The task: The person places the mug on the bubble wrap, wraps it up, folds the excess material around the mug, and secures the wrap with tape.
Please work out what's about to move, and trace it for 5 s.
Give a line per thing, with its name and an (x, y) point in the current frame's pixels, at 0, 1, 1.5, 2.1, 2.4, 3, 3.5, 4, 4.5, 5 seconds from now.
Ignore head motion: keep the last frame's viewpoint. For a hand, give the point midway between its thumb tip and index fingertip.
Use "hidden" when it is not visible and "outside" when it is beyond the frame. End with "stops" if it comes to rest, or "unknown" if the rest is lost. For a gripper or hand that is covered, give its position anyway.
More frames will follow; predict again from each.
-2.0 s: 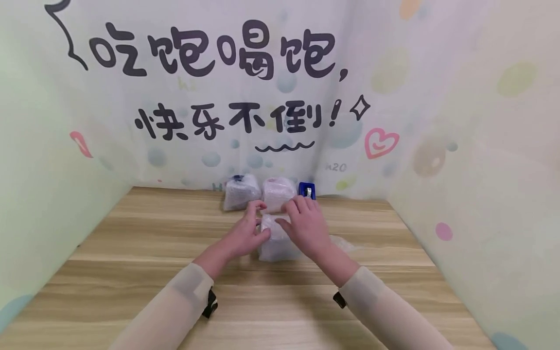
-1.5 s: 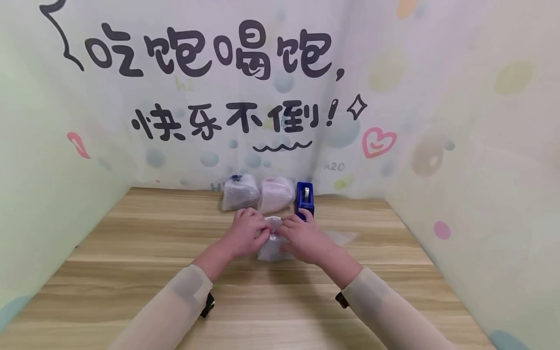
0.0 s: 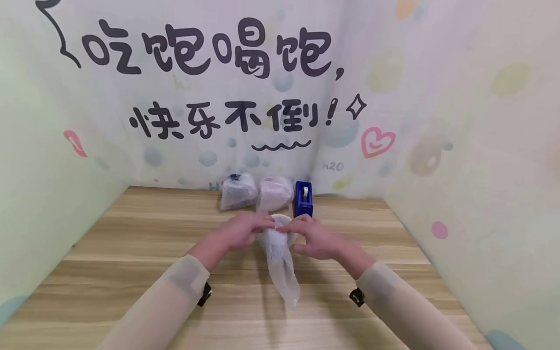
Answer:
right hand: (284, 238) (283, 236) (282, 230) (285, 225) (283, 229) stops

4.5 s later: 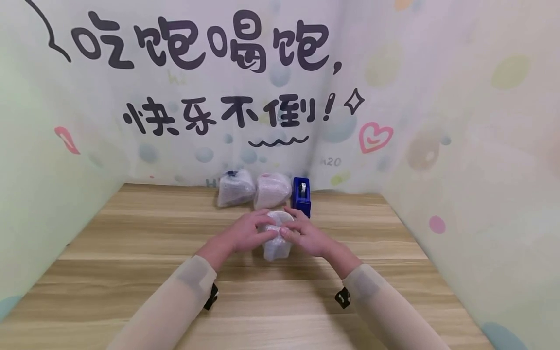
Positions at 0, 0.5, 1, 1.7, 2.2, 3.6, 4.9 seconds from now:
right hand: (278, 231) (280, 229) (304, 201) (302, 193) (301, 204) (301, 215) unknown

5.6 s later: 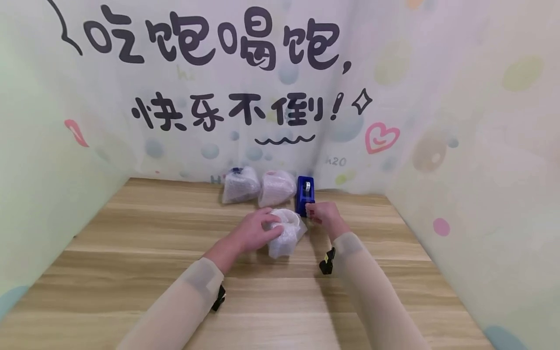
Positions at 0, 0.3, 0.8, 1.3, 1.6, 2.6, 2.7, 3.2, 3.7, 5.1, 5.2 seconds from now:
strip of clear tape: hidden hidden (316, 200) (298, 202) (287, 207) (283, 212) (283, 212) (281, 211) (279, 215) hidden hidden
right hand: (306, 208) (305, 214) (317, 191) (300, 192) (288, 194) (281, 200) (282, 199) (279, 199) (277, 205) (277, 210) (277, 210)

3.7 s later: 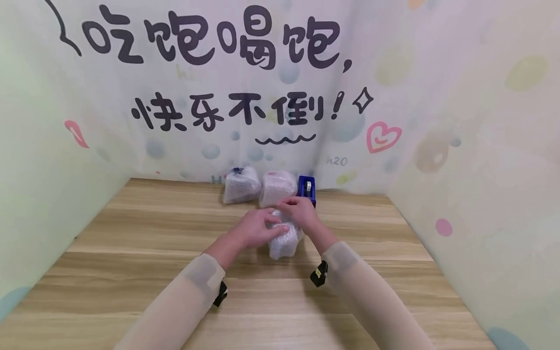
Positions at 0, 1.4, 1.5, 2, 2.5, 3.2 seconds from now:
left hand: (285, 226) (288, 227) (289, 227) (289, 230) (276, 201) (264, 218)

